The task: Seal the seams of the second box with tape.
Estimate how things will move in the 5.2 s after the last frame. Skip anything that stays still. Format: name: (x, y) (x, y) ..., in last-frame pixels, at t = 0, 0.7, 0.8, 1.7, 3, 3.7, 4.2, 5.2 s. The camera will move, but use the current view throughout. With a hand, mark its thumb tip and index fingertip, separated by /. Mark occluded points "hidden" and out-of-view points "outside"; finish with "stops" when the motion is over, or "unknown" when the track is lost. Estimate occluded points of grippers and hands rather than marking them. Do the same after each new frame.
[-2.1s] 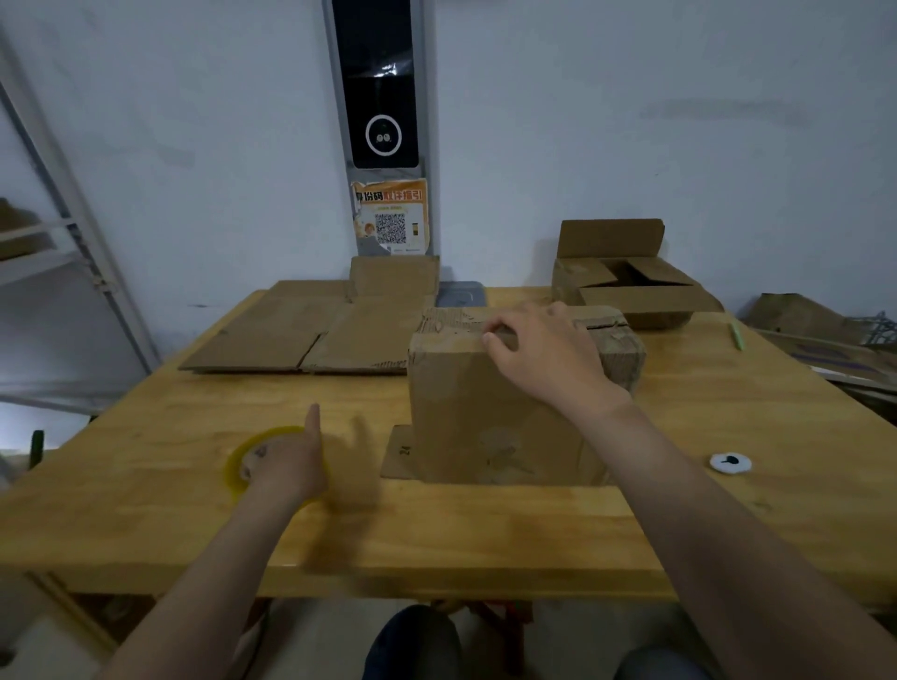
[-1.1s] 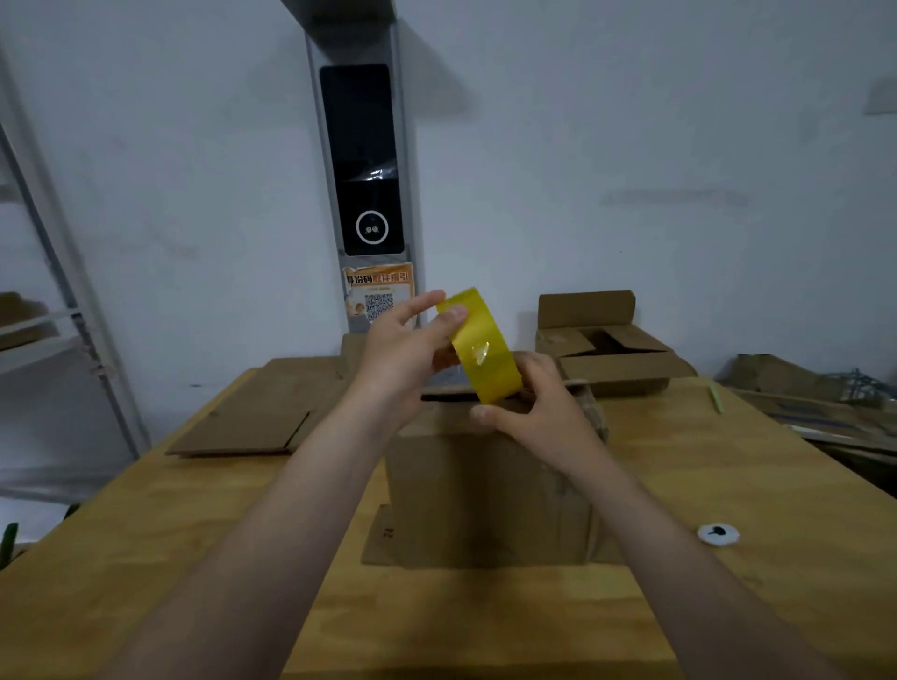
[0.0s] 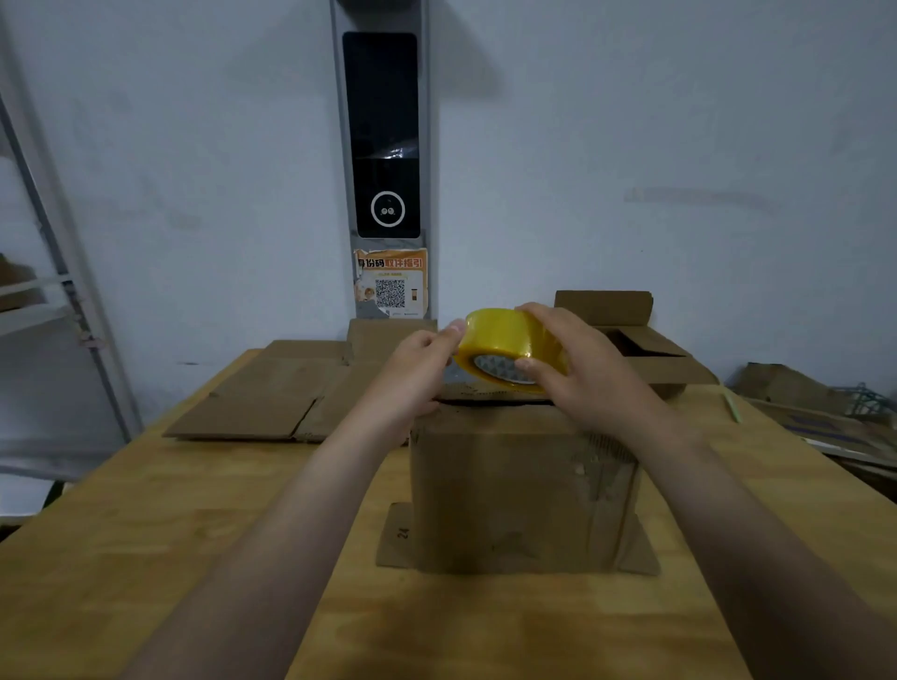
yellow packing tape roll: (505, 346) (507, 347) (508, 347) (572, 315) (604, 328) (577, 362) (570, 364) (618, 358)
left hand: (460, 314)/(460, 337) (463, 325)/(462, 348) (461, 322)/(464, 343) (467, 286)/(477, 299) (436, 293)/(439, 319) (442, 333)/(462, 367) (437, 335)/(458, 363) (452, 340)/(467, 373)
right hand: (518, 360)/(519, 310) (513, 361)/(506, 301) (516, 357)/(510, 297) (597, 302)/(627, 241) (628, 310)/(616, 236) (591, 345)/(577, 294) (587, 365)/(591, 346) (645, 352)/(625, 285)

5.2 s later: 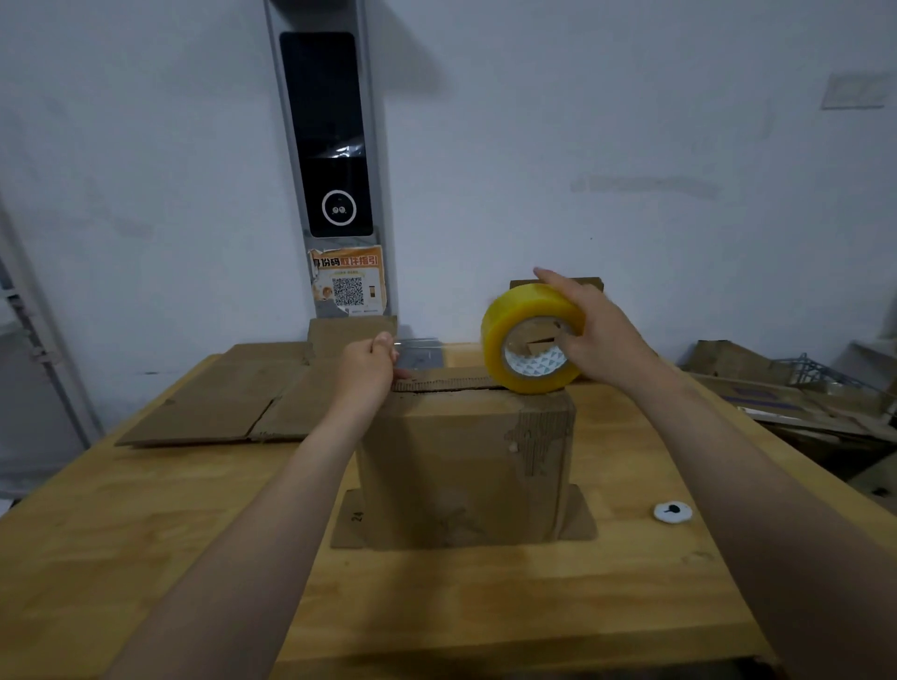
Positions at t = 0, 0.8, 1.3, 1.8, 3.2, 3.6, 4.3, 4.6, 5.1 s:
yellow packing tape roll: (534, 339) (539, 335) (564, 343) (547, 346) (509, 358) (505, 357) (497, 357) stops
left hand: (379, 331)/(393, 362) (363, 334)/(379, 356) (380, 332)/(397, 360) (349, 336)/(362, 367) (344, 412)/(342, 442) (353, 416)/(358, 445) (359, 433)/(343, 477) (340, 396)/(355, 398) (384, 401)/(376, 413)
right hand: (559, 332)/(535, 271) (565, 316)/(504, 321) (580, 322)/(528, 304) (567, 325)/(525, 311) (514, 347)/(477, 334) (511, 345)/(478, 336) (504, 338)/(474, 337) (504, 342)/(475, 337) (499, 343)/(463, 338)

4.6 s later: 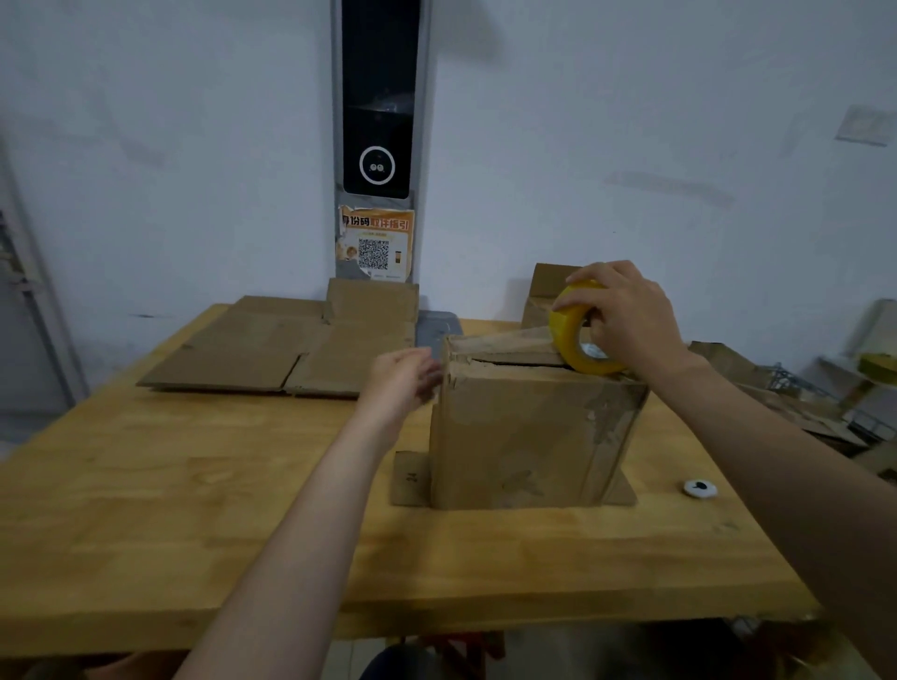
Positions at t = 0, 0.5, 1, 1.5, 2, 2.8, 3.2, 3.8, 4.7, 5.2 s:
yellow packing tape roll: (586, 329) (577, 331) (588, 328) (585, 321) (617, 321) (663, 322) (659, 356) (659, 389) (560, 417) (558, 419)
narrow closed cardboard box: (534, 425) (536, 425) (537, 428) (530, 426) (535, 426) (533, 424) (536, 424) (537, 424) (439, 450) (435, 448)
left hand: (430, 352)/(438, 356) (485, 359)/(453, 373) (539, 376)/(485, 323) (528, 374)/(474, 329) (538, 372)/(480, 343) (534, 370)/(479, 332) (546, 371)/(476, 326) (547, 372)/(479, 327) (468, 403)/(388, 371) (535, 408)/(462, 402)
right hand: (591, 315)/(564, 308) (588, 316)/(555, 307) (614, 307)/(574, 277) (625, 305)/(580, 286) (655, 304)/(603, 298) (693, 310)/(653, 305) (698, 337)/(651, 335) (688, 369)/(642, 360) (590, 392)/(539, 371) (587, 395)/(537, 370)

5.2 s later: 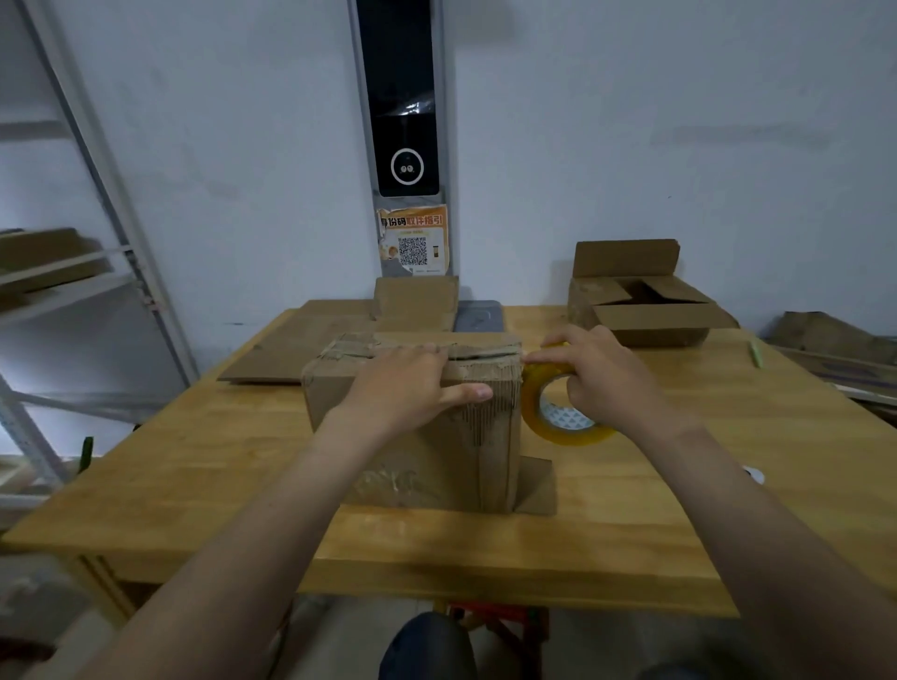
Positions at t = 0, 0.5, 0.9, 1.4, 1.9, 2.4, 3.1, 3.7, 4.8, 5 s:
yellow packing tape roll: (565, 401) (564, 403) (576, 416) (604, 491) (536, 452) (529, 406) (531, 402) (521, 450) (532, 439) (531, 438)
narrow closed cardboard box: (421, 428) (418, 426) (429, 422) (521, 366) (533, 346) (534, 350) stops
left hand: (492, 387)/(440, 384) (416, 376)/(357, 397) (488, 395)/(442, 353) (580, 450)/(578, 372) (514, 391)/(542, 346) (506, 348)/(529, 325) (561, 379)/(521, 350) (536, 402)/(514, 404) (541, 391)/(518, 387) (542, 394)/(517, 388)
right hand: (576, 375)/(522, 352) (573, 376)/(519, 353) (595, 391)/(538, 366) (622, 485)/(600, 422) (529, 434)/(543, 384) (555, 317)/(547, 322) (523, 340)/(516, 322) (521, 346)/(514, 317) (541, 352)/(539, 303) (596, 382)/(595, 335)

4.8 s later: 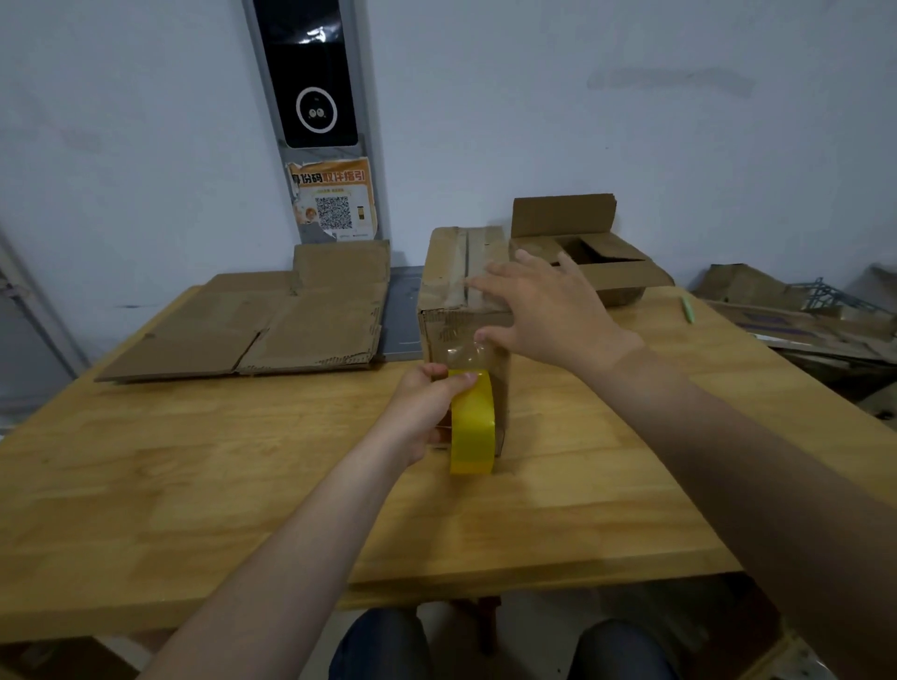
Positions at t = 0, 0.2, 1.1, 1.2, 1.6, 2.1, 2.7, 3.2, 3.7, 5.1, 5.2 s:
yellow packing tape roll: (471, 422) (470, 421) (464, 423) (464, 424) (461, 426) (449, 425) (458, 431) (461, 430) (462, 433) (456, 443) (455, 443)
small white oval cutter: hidden hidden (630, 457) (622, 457) (621, 452) (527, 377) (490, 344) (502, 356) (497, 340) (513, 378) (518, 387)
left hand: (476, 374)/(452, 369) (477, 376)/(451, 370) (480, 394)/(450, 375) (480, 398)/(448, 379) (478, 403)/(443, 370) (465, 403)/(431, 367) (467, 389)/(439, 370) (463, 394)/(442, 373) (463, 391)/(457, 370) (459, 398)/(449, 385) (456, 397)/(447, 384)
right hand: (473, 330)/(469, 272) (535, 361)/(532, 306) (645, 458)/(603, 437) (639, 458)/(600, 433) (614, 449)/(612, 446) (530, 356)/(536, 362) (504, 349)/(486, 345) (502, 355)/(493, 349) (483, 338)/(479, 342) (503, 381)/(507, 380) (509, 388)/(517, 391)

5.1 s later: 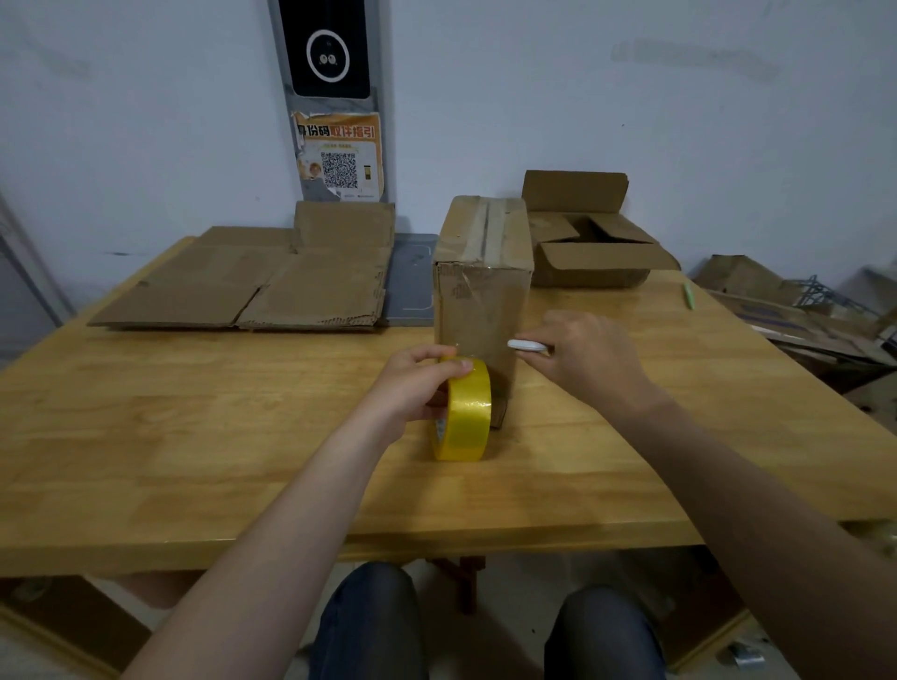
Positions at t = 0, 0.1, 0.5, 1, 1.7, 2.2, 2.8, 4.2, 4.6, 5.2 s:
yellow packing tape roll: (461, 408) (460, 408) (450, 404) (399, 333) (403, 335) (404, 361) (452, 387) (423, 310) (404, 359) (495, 411)
narrow closed cardboard box: (482, 297) (482, 297) (482, 297) (483, 305) (480, 303) (483, 303) (483, 303) (494, 332) (506, 349) (527, 370)
small white oval cutter: (527, 346) (531, 355) (555, 397) (528, 417) (528, 417) (528, 417) (595, 407) (602, 406) hidden hidden
left hand: (471, 362)/(460, 349) (469, 361)/(459, 348) (461, 362)/(444, 343) (413, 301)/(398, 274) (414, 304)/(398, 277) (416, 327)/(404, 299) (469, 357)/(455, 328) (427, 274)/(417, 245) (417, 314)/(411, 283) (458, 351)/(454, 333)
right hand: (517, 348)/(520, 348) (522, 356)/(529, 360) (561, 382)/(554, 373) (474, 252)/(474, 242) (462, 278)/(474, 247) (501, 341)/(493, 306) (602, 434)/(589, 412) (504, 313)/(505, 271) (513, 344)/(514, 283) (497, 399)/(501, 331)

